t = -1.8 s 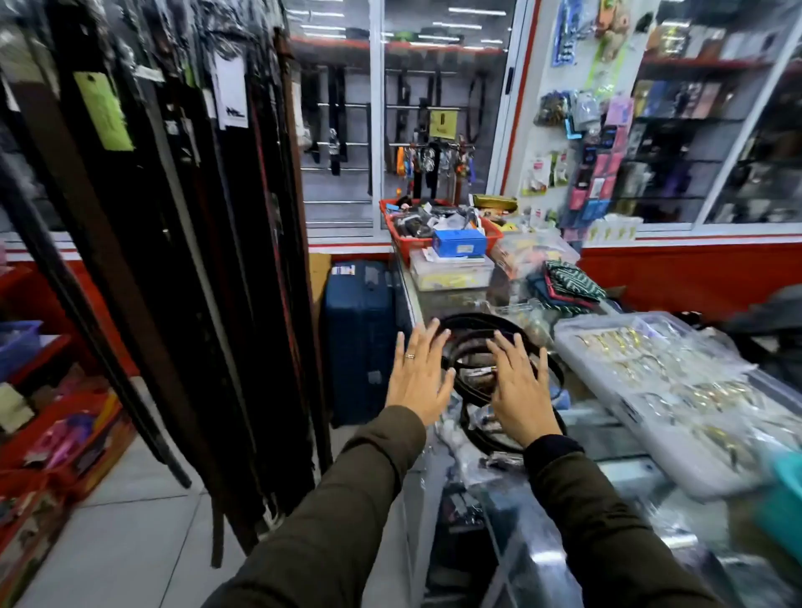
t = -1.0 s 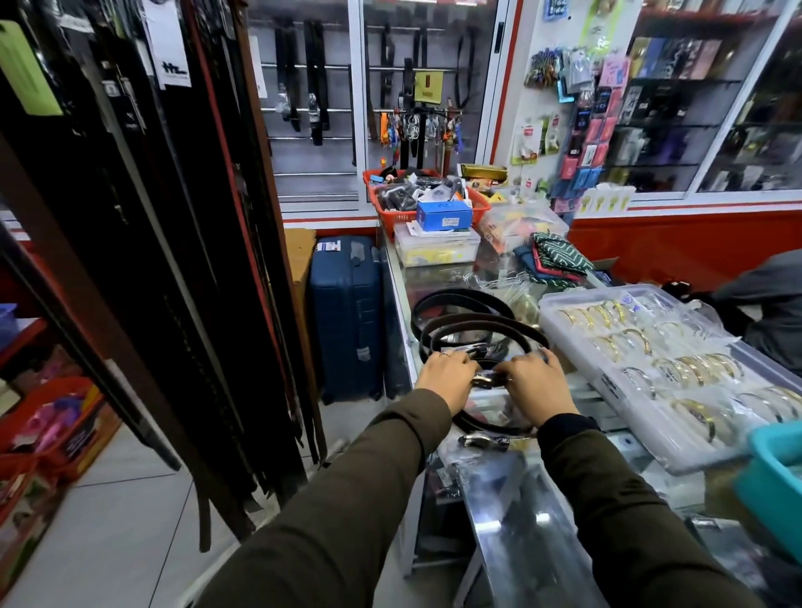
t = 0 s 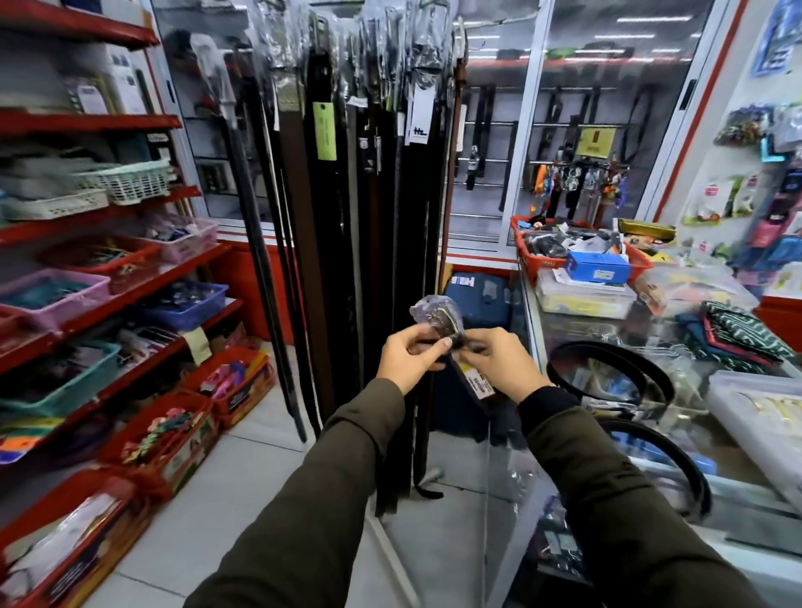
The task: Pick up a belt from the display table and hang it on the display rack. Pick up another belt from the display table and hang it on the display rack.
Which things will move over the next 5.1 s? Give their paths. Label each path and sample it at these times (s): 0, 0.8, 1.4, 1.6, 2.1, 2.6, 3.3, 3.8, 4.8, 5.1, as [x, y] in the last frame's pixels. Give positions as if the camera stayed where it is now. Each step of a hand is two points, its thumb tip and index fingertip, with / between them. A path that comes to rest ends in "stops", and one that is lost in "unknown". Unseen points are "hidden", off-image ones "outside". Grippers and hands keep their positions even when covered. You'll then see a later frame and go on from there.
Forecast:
dark belt with plastic-wrapped buckle and yellow tag: [436, 357] [353, 311] [262, 210] [256, 202] [269, 217] [283, 237] stops
dark belt with plastic-wrapped buckle and yellow tag: [652, 464] [652, 464] [652, 464] [652, 464] [652, 464] [652, 464] [652, 464] [655, 464] [460, 400] [415, 391]
left hand: [444, 342]/[442, 333] [345, 229]/[348, 222] [211, 50]/[216, 52] [203, 31]/[213, 38] [236, 81]/[240, 79] [315, 202]/[314, 157] [540, 430]/[547, 398] [617, 502]/[616, 480] [457, 353]/[453, 339] [409, 320]/[409, 315]
right hand: [455, 356]/[450, 344] [359, 235]/[359, 223] [232, 49]/[239, 44] [223, 30]/[230, 34] [264, 88]/[267, 76] [364, 205]/[376, 157] [597, 464]/[607, 415] [677, 522]/[646, 502] [469, 382]/[472, 377] [424, 320]/[423, 310]

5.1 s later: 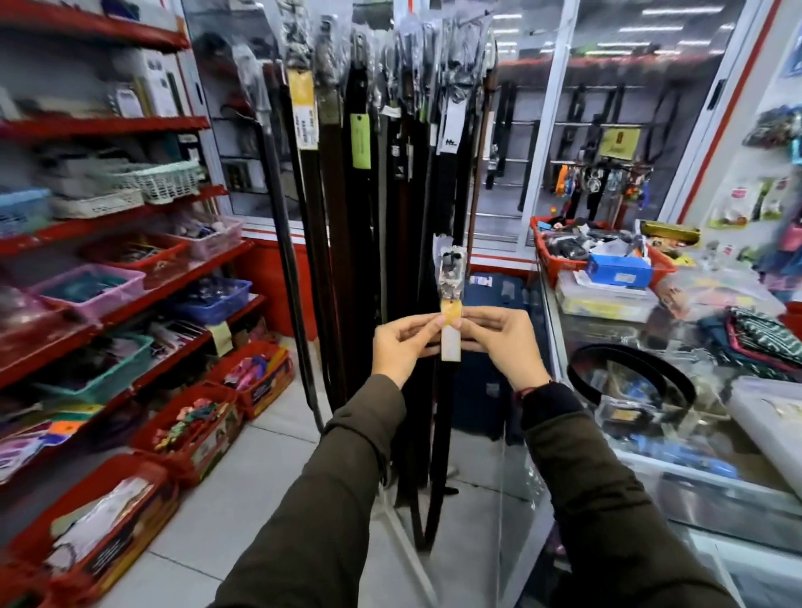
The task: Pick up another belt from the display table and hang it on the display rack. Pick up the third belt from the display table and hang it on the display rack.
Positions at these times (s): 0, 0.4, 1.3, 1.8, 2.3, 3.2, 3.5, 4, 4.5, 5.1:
dark belt with plastic-wrapped buckle and yellow tag: [446, 389] [378, 290] [302, 212] [324, 191] stops
black belt with plastic-wrapped buckle and yellow label: [630, 382] [630, 382] [630, 382] [630, 382] [630, 382] [634, 372] [632, 386] [569, 377] [498, 374] [451, 353]
left hand: [440, 322]/[440, 317] [370, 212]/[372, 205] [282, 88]/[285, 93] [337, 182]/[307, 132] [457, 321]/[447, 280] [622, 411]/[614, 390] [601, 408]/[600, 402] [529, 382]/[521, 330] [491, 332]/[480, 328] [452, 254]/[440, 249]
right hand: [455, 323]/[454, 313] [384, 212]/[385, 202] [299, 91]/[304, 90] [365, 186]/[374, 149] [481, 323]/[493, 285] [654, 424]/[642, 406] [659, 426]/[641, 421] [562, 404]/[558, 397] [499, 363]/[498, 345] [467, 314]/[468, 300]

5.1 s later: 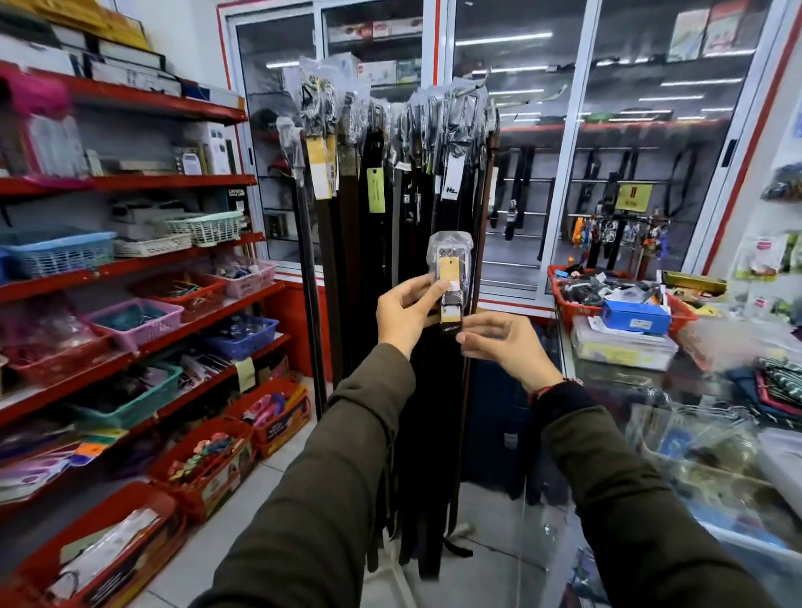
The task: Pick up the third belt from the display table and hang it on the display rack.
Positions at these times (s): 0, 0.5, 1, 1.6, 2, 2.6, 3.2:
black belt with plastic-wrapped buckle and yellow label: [442, 376] [465, 295] [485, 232] [477, 249] [461, 232] stops
left hand: [444, 283]/[435, 279] [462, 225]/[461, 220] [483, 147]/[479, 149] [470, 168]/[469, 168] [454, 149]/[448, 100] [448, 163]/[447, 115] [307, 151]/[293, 100]
right hand: [459, 339]/[459, 326] [483, 236]/[483, 223] [503, 153]/[503, 151] [491, 168]/[489, 168] [482, 158]/[498, 110] [462, 165]/[475, 118] [342, 159]/[346, 108]

